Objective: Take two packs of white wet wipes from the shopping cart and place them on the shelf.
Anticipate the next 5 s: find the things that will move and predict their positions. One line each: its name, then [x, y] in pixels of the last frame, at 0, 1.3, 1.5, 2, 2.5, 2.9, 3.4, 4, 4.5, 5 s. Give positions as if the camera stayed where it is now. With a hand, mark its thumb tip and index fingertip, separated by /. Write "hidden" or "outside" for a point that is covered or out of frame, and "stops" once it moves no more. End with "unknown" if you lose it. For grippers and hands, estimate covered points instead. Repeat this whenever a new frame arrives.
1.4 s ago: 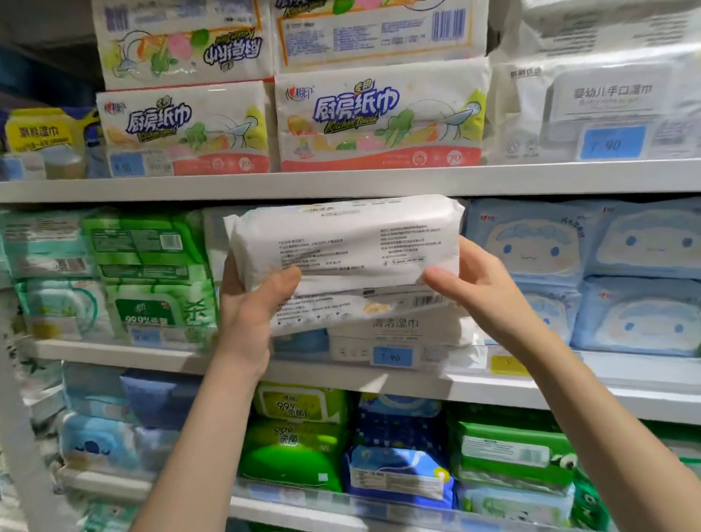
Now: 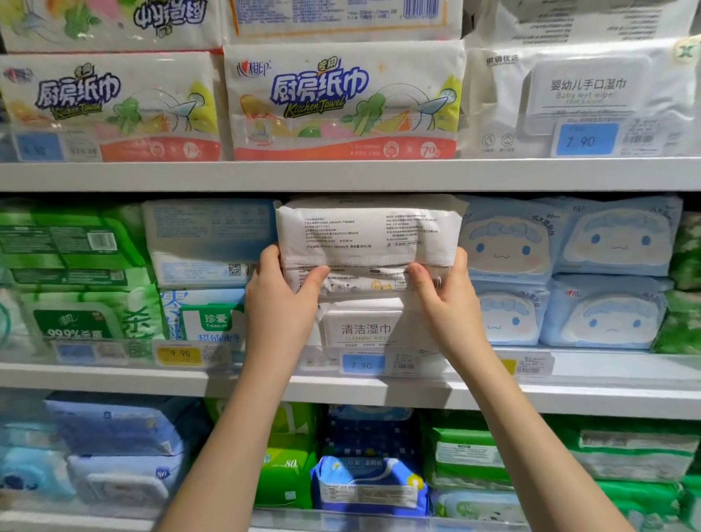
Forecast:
left hand: [322, 262]/[297, 252] [306, 320]/[279, 276] [306, 317]/[280, 277] [304, 277]/[297, 279] [305, 289]/[296, 276] [304, 294]/[295, 276] [303, 294]/[299, 276] [301, 296]/[299, 282] [310, 299]/[302, 286] [307, 299]/[299, 283]
right hand: [408, 263]/[426, 257] [420, 320]/[439, 343] [417, 316]/[438, 341] [426, 271]/[431, 267] [427, 293]/[443, 270] [417, 306]/[433, 291] [421, 312]/[444, 294] [428, 318]/[441, 334] [414, 342]/[439, 345] [419, 338]/[441, 341]

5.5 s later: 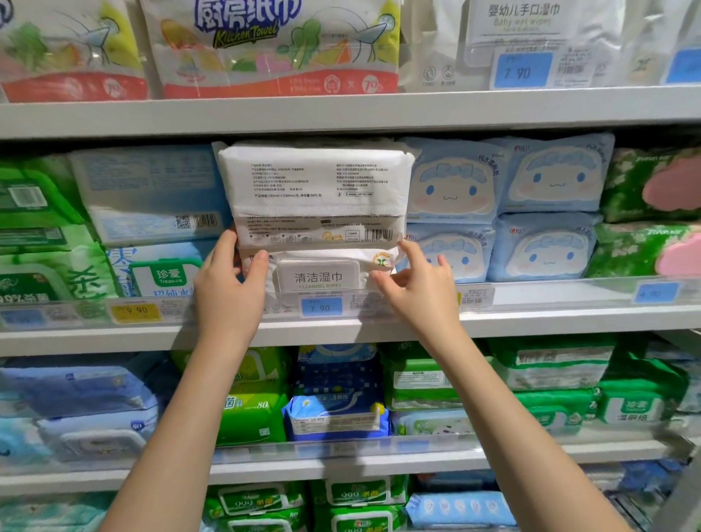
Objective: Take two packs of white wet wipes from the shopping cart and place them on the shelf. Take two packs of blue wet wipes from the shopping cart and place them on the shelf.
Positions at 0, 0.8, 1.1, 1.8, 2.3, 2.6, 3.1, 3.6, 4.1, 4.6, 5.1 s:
left hand: [264, 248]/[256, 238] [275, 243]/[247, 233] [357, 304]/[345, 284] outside outside outside outside outside outside outside outside
right hand: [375, 266]/[396, 240] [380, 249]/[391, 215] [450, 314]/[447, 295] outside outside outside outside outside outside outside outside

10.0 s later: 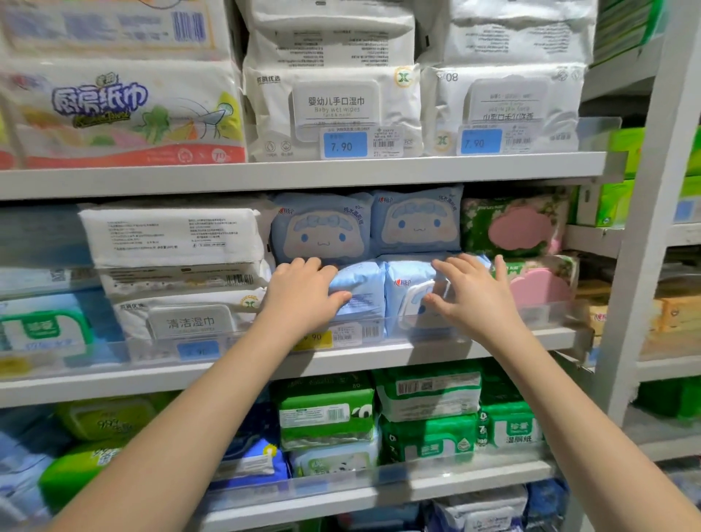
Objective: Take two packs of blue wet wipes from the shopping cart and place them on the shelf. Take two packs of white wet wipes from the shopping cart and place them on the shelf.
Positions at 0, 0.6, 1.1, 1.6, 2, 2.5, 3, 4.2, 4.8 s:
white baby wipes pack: [329, 29] [329, 29] [329, 29] [329, 29] [328, 20] [327, 17] [329, 16] outside outside
left hand: [351, 287]/[335, 269] [323, 309]/[311, 291] [324, 280]/[321, 249] [258, 41]/[251, 4] [281, 32]/[253, 4] [290, 7]/[275, 1] [281, 21]/[263, 29] outside [343, 5]/outside
right hand: [425, 289]/[432, 254] [366, 308]/[367, 269] [359, 294]/[367, 253] [363, 84]/[379, 62] [372, 46]/[397, 9] [361, 54]/[381, 15] [365, 54]/[382, 20] outside outside

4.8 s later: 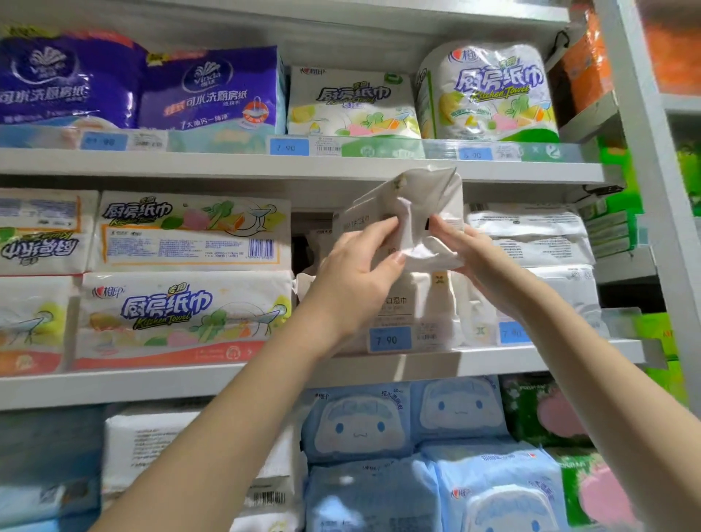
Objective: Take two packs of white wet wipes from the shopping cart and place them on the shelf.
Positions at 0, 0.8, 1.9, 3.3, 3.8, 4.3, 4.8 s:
white baby wipes pack: [400, 222] [393, 230] [370, 235] [364, 239] stops
white baby wipes pack: [526, 235] [526, 235] [526, 235] [518, 235] [530, 228] [535, 225] [568, 216]
left hand: [402, 247]/[399, 210] [356, 231]/[341, 206] [346, 242]/[316, 217] [487, 255]/[456, 220] [518, 234]/[497, 220] [532, 222]/[498, 225] [570, 228]/[547, 185]
right hand: [421, 219]/[407, 227] [426, 227]/[430, 209] [433, 234]/[440, 244] [557, 259]/[563, 232] [564, 252]/[572, 237] [548, 242]/[548, 223] [572, 229]/[559, 228]

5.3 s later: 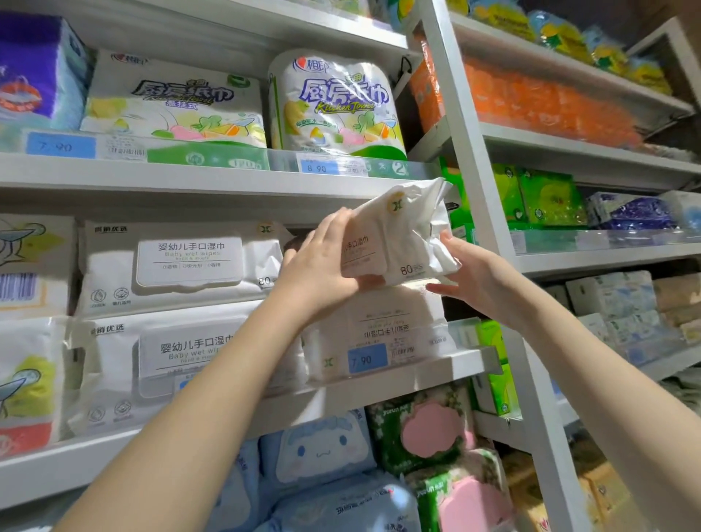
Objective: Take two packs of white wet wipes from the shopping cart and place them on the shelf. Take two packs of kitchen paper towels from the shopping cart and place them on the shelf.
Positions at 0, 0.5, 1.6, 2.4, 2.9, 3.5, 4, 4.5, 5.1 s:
white baby wipes pack: [389, 239] [382, 241] [365, 253] stops
kitchen paper towel pack: [31, 265] [31, 265] [31, 265] [31, 265] [31, 265] [31, 265] [31, 265] [89, 253] [43, 250]
left hand: [376, 277]/[352, 202] [355, 267]/[362, 204] [363, 266]/[362, 235] [373, 281]/[357, 246] [359, 299]/[353, 262] [43, 374]/[63, 338] outside outside outside
right hand: [435, 232]/[415, 235] [423, 245]/[439, 219] [413, 272]/[406, 259] [396, 281]/[401, 247] [384, 293]/[390, 265] [111, 363]/[134, 341] outside outside outside

